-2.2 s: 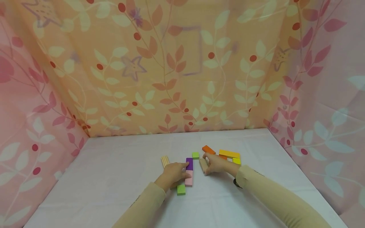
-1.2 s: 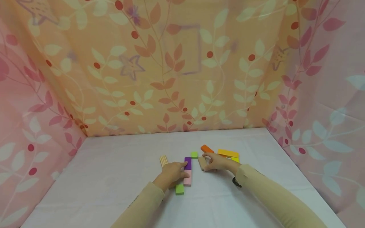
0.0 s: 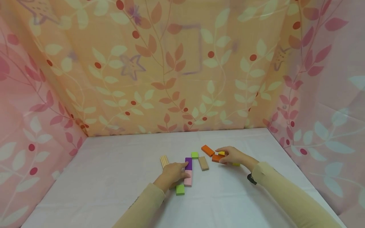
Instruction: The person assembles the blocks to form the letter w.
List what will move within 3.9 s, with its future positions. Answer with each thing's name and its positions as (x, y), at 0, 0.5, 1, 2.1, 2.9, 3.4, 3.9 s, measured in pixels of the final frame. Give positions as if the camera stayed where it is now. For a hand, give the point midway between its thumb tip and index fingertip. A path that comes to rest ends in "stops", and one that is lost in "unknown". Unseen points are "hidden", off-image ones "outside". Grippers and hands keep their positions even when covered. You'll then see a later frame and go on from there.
orange rectangular block: (218, 158) (218, 160) (218, 165) (218, 169) (213, 180) (210, 178) (208, 176)
right hand: (217, 157) (219, 162) (223, 168) (217, 171) (213, 181) (211, 181) (210, 180)

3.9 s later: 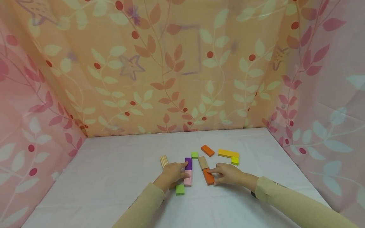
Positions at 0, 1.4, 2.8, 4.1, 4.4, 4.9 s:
small yellow square block: (235, 161) (234, 160) (227, 175) (219, 186) stops
right hand: (209, 180) (232, 161) (227, 177) (219, 186) (223, 177) (232, 157)

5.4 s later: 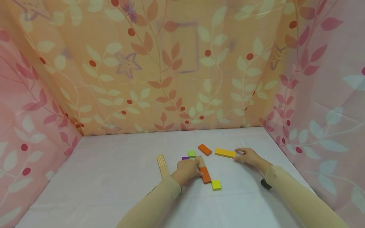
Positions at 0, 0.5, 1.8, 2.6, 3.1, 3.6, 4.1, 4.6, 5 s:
long yellow block: (225, 153) (225, 153) (226, 166) (225, 166) (224, 169) stops
right hand: (235, 156) (234, 155) (231, 161) (227, 161) (224, 163) (223, 164) (220, 156) (211, 149) (211, 148)

